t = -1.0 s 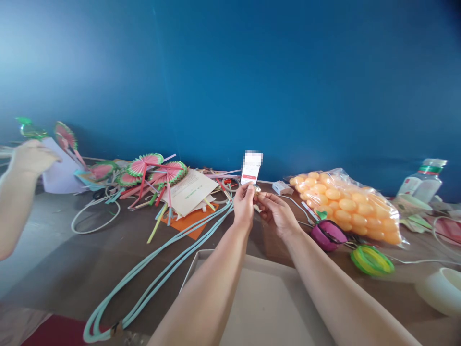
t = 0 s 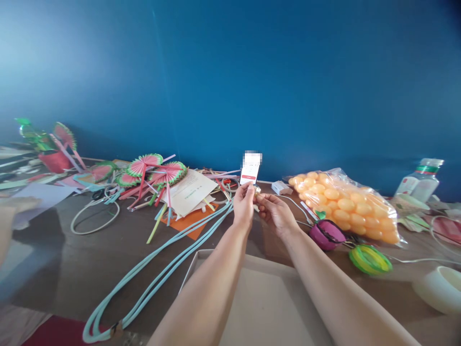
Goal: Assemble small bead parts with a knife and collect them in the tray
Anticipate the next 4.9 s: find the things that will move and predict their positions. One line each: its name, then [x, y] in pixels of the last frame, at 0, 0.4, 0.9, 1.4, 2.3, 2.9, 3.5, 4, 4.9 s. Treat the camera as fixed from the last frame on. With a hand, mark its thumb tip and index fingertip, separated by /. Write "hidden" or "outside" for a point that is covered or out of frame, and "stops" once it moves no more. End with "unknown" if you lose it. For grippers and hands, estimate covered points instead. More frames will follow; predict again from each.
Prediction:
small hammer with wooden handle: hidden hidden hidden hidden hidden [262, 213] [265, 218] [272, 208] [277, 213]
small cream bead part: [257, 190] [257, 190] [258, 191] [258, 192] [255, 194] [262, 195] [245, 193] [238, 194] [237, 195]
left hand: [255, 184]/[252, 183] [254, 184]/[253, 183] [254, 184]/[253, 184] [256, 186]/[255, 186] [251, 184]/[253, 192] [263, 189]/[261, 192] [239, 188]/[242, 192] [232, 191]/[234, 192] [231, 190]/[232, 192]
right hand: [257, 197]/[260, 198] [257, 196]/[260, 198] [258, 196]/[260, 199] [258, 197]/[261, 199] [262, 192]/[264, 197] [260, 194]/[261, 196] [257, 215]/[260, 210] [262, 204]/[262, 194] [264, 206]/[262, 199]

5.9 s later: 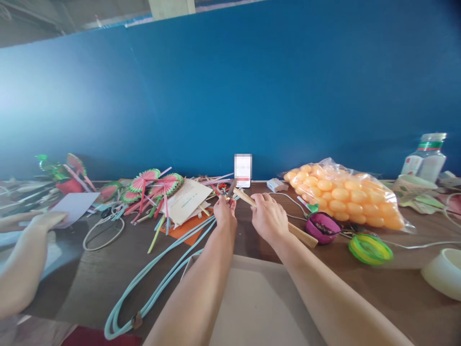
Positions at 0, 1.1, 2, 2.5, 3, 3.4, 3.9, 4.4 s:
small hammer with wooden handle: [269, 212] [272, 211] [269, 208] [268, 211] [276, 213] [271, 219] [270, 221] [270, 224]
small cream bead part: [228, 199] [229, 195] [229, 195] [228, 198] [228, 197] [228, 196] [230, 196] [236, 196]
right hand: [256, 206]/[253, 200] [258, 203]/[257, 195] [256, 204]/[254, 195] [256, 205]/[253, 197] [262, 206]/[260, 200] [259, 215]/[258, 212] stops

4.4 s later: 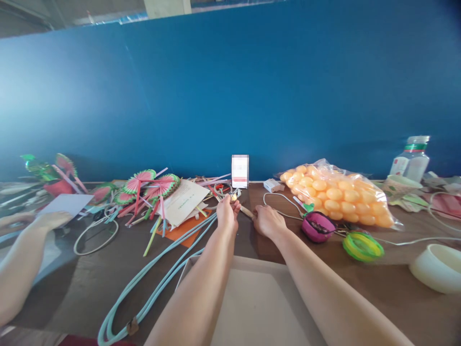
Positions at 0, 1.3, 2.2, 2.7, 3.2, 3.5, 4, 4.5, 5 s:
small hammer with wooden handle: [268, 224] [270, 236] stops
small cream bead part: [234, 197] [250, 196] [246, 200] [246, 201] [247, 201] [245, 200] [246, 200] [252, 202] [259, 204]
left hand: [228, 194]/[231, 196] [251, 193]/[250, 196] [248, 196]/[246, 200] [248, 196]/[246, 200] [249, 197]/[247, 200] [247, 196]/[245, 200] [247, 195]/[246, 200] [250, 197]/[250, 200] [257, 201]/[256, 202]
right hand: [255, 216]/[254, 214] [254, 193]/[251, 196] [321, 213]/[316, 213] [329, 230]/[321, 229] [309, 208]/[310, 210] [260, 212]/[262, 214] [257, 213]/[258, 215] [264, 210]/[267, 213] [263, 210]/[266, 209]

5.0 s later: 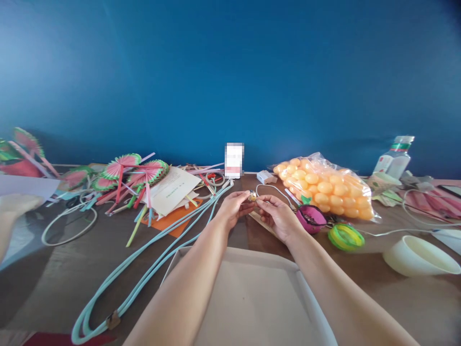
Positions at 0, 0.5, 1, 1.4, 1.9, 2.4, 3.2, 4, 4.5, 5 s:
small hammer with wooden handle: [268, 228] [268, 228] [268, 228] [268, 228] [268, 228] [268, 228] [268, 228] [267, 225] [264, 213] [260, 201]
small cream bead part: [252, 195] [253, 195] [254, 196] [255, 196] [256, 197] [256, 197] [257, 199] [240, 193] [228, 191] [223, 191]
left hand: [251, 192]/[249, 193] [255, 190]/[253, 195] [257, 190]/[253, 198] [257, 190]/[253, 199] [258, 191]/[252, 200] [258, 191]/[252, 200] [259, 193]/[252, 202] [238, 185]/[239, 192] [222, 186]/[225, 190] [216, 188]/[220, 189]
right hand: [257, 201]/[259, 201] [257, 202]/[258, 201] [257, 202]/[259, 202] [258, 202]/[261, 203] [259, 203]/[263, 203] [259, 203]/[263, 203] [257, 202]/[260, 204] [257, 214]/[260, 210] [265, 214]/[263, 207] [266, 206]/[263, 198]

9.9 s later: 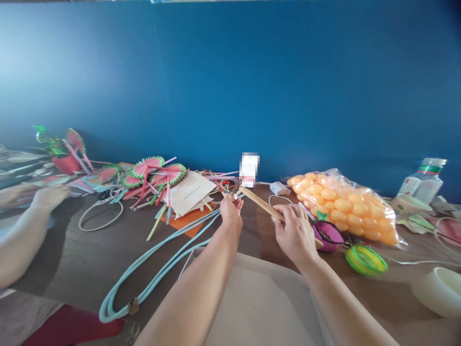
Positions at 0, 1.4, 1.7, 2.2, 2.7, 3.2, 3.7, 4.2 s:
right hand: [278, 218]/[274, 210] [278, 218]/[275, 211] [278, 218]/[275, 211] [279, 220]/[276, 213] [279, 222]/[276, 216] stops

